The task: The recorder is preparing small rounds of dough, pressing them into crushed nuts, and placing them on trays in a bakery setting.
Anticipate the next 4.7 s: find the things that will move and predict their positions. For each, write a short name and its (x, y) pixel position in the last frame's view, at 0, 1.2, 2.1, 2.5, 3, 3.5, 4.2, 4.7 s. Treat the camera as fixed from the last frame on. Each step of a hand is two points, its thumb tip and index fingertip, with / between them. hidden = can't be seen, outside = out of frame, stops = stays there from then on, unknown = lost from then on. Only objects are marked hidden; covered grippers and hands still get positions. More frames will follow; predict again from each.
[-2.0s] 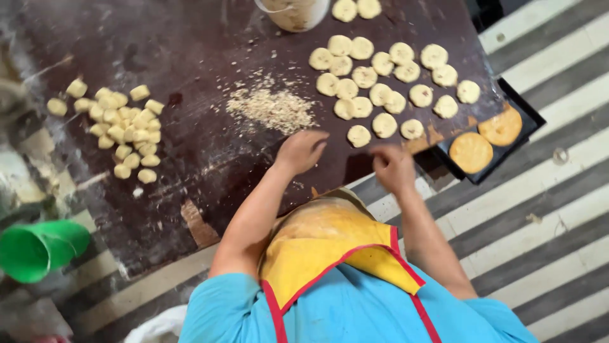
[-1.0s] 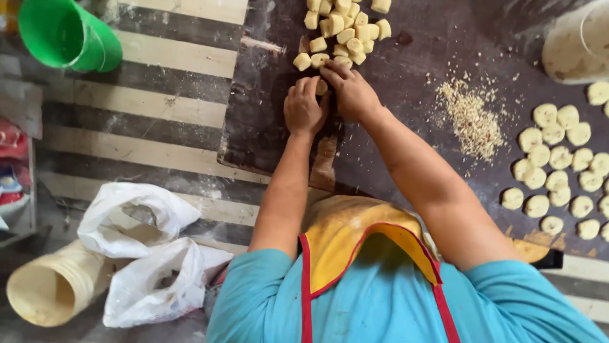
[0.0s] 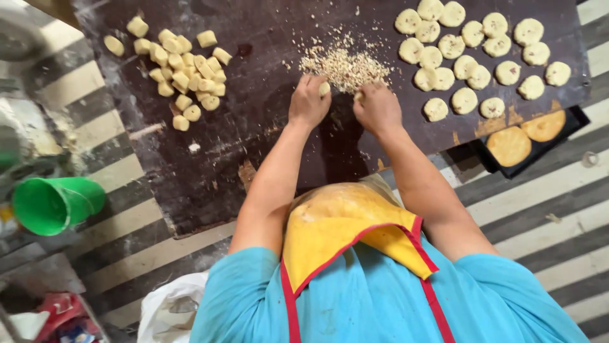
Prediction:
small pale dough piece: (324, 90) (313, 133) (403, 37) outside hidden hidden hidden hidden
small pale dough piece: (359, 96) (364, 133) (443, 42) outside outside outside hidden hidden
small pale dough piece: (181, 123) (181, 123) (181, 123) (181, 123) (181, 123) (202, 163) (313, 106) (303, 129)
small pale dough piece: hidden hidden hidden hidden (207, 97) (218, 99) (370, 106) hidden
left hand: (327, 91)/(324, 77) (310, 110)/(304, 98) unknown
right hand: (358, 93)/(363, 89) (366, 100)/(369, 90) outside (393, 132)/(384, 128) (277, 131)/(266, 129) (216, 99)/(225, 83) (363, 110)/(373, 104) (376, 141)/(381, 139)

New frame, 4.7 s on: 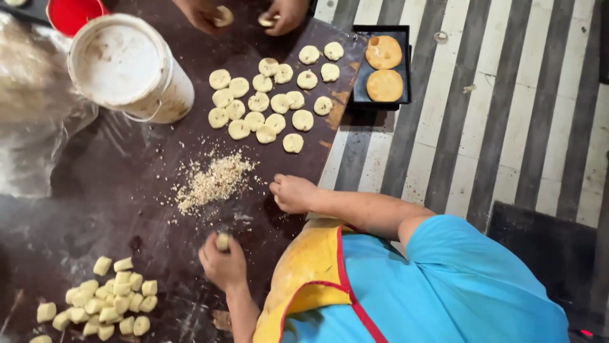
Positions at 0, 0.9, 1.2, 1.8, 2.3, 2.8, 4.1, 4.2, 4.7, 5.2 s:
small pale dough piece: (223, 242) (227, 254) (229, 258) (229, 248) (112, 146) (212, 55) stops
small pale dough piece: hidden hidden (282, 203) (283, 205) (348, 34) (251, 63) stops
small pale dough piece: (141, 326) (141, 326) (141, 326) (141, 326) (141, 326) (141, 326) outside outside (178, 342) (200, 236)
small pale dough piece: hidden hidden hidden hidden hidden hidden (128, 320) (121, 320) (198, 273) (243, 188)
left hand: (229, 236)/(215, 232) (217, 228)/(184, 236) (205, 247)/(192, 242) (229, 250)/(220, 241) (133, 154)/(108, 150) (269, 173)/(265, 163) outside (183, 342)/outside (181, 339)/outside (205, 240)/(191, 236)
right hand: (275, 198)/(278, 192) (252, 197)/(251, 173) (258, 184)/(261, 171) (283, 206)/(286, 197) (351, 44)/(356, 29) (271, 111)/(272, 110) (154, 325)/(136, 324) (143, 334)/(117, 326) (196, 281)/(192, 271) (242, 194)/(238, 184)

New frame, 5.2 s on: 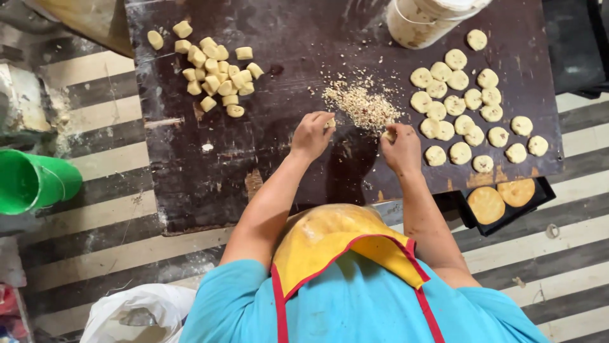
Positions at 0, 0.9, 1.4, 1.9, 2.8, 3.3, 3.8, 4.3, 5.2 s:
small pale dough piece: (330, 122) (340, 132) (325, 120) (324, 127) (318, 143) (314, 152) (330, 138) (376, 108) (455, 57)
small pale dough piece: (388, 135) (379, 159) (393, 140) (382, 155) (381, 162) (381, 165) (383, 170) outside hidden
left hand: (330, 129)/(329, 114) (340, 138)/(342, 125) (328, 126)/(327, 113) (327, 129)/(327, 119) (331, 125)/(308, 98) (318, 135)/(315, 123) (344, 133)/(345, 123) (517, 25)/(530, 9) (331, 154)/(329, 146)
right hand: (383, 138)/(390, 129) (376, 158)/(380, 151) (388, 142)/(394, 135) (378, 156)/(384, 149) (367, 142)/(393, 119) (387, 152)/(392, 143) (387, 174)/(391, 168) outside (371, 179)/(365, 173)

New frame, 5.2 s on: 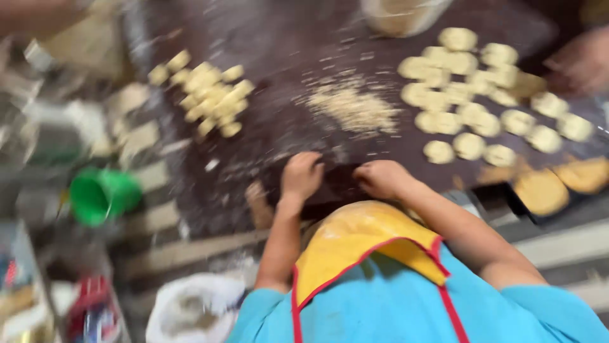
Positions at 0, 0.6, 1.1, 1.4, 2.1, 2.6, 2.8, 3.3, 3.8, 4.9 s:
small pale dough piece: (207, 127) (207, 127) (195, 134) (189, 139) (346, 124) (326, 166) (325, 166) (325, 166) (324, 167) (327, 136)
small pale dough piece: (230, 129) (230, 129) (298, 153) (338, 167) (388, 119) (379, 170) (379, 170) (379, 169) (379, 169) (406, 145)
left hand: (319, 164)/(317, 156) (208, 128)/(191, 118) (200, 131)/(193, 123) (195, 129)/(179, 131) (347, 133)/(344, 120) (335, 169)/(326, 155) (347, 145)/(329, 124) (348, 140)/(329, 113) (323, 160)/(321, 146) (319, 134)/(326, 121)
right hand: (362, 186)/(357, 180) (231, 150)/(229, 137) (262, 160)/(254, 153) (325, 176)/(331, 161) (379, 126)/(391, 120) (370, 176)/(384, 161) (371, 149)/(396, 131) (371, 142)/(398, 119) (386, 158)/(391, 151) (414, 148)/(412, 137)

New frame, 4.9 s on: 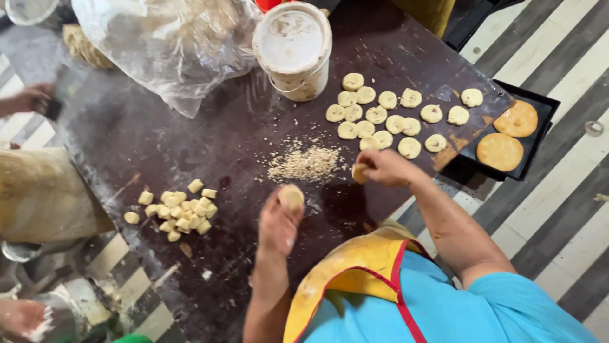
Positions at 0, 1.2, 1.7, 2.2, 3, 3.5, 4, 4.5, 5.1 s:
left hand: (283, 200)/(284, 187) (398, 212)/(402, 187) (413, 203)/(408, 196) (547, 244)/(537, 235) outside outside outside (596, 277)/(595, 278) outside
right hand: (365, 172)/(359, 164) (427, 228)/(423, 223) outside outside outside outside outside outside outside

